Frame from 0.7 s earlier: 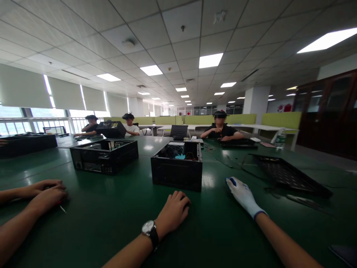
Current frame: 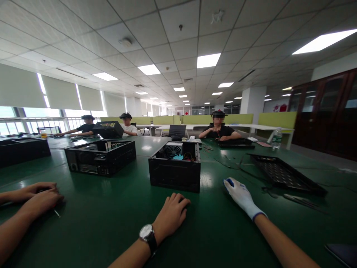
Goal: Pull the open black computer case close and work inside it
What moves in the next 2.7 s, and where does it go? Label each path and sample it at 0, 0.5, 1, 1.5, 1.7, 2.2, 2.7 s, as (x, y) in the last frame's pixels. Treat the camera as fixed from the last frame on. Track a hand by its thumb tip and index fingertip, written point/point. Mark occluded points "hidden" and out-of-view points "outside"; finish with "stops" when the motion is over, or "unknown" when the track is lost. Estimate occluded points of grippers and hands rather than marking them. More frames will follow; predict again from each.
open black computer case with blue fan: (176, 166) (176, 166) (176, 166) (176, 166) (176, 166) (180, 170) (180, 267)
left hand: (185, 210)/(191, 203) (185, 210)/(190, 205) (186, 211)/(190, 204) (186, 189)/(188, 179) (186, 165)/(183, 157) (192, 170)/(179, 172) outside
right hand: (225, 180)/(227, 179) (224, 180)/(226, 180) (225, 187)/(225, 183) (225, 188)/(224, 183) (225, 188)/(224, 183) (227, 181)/(226, 180) (229, 185)/(227, 185)

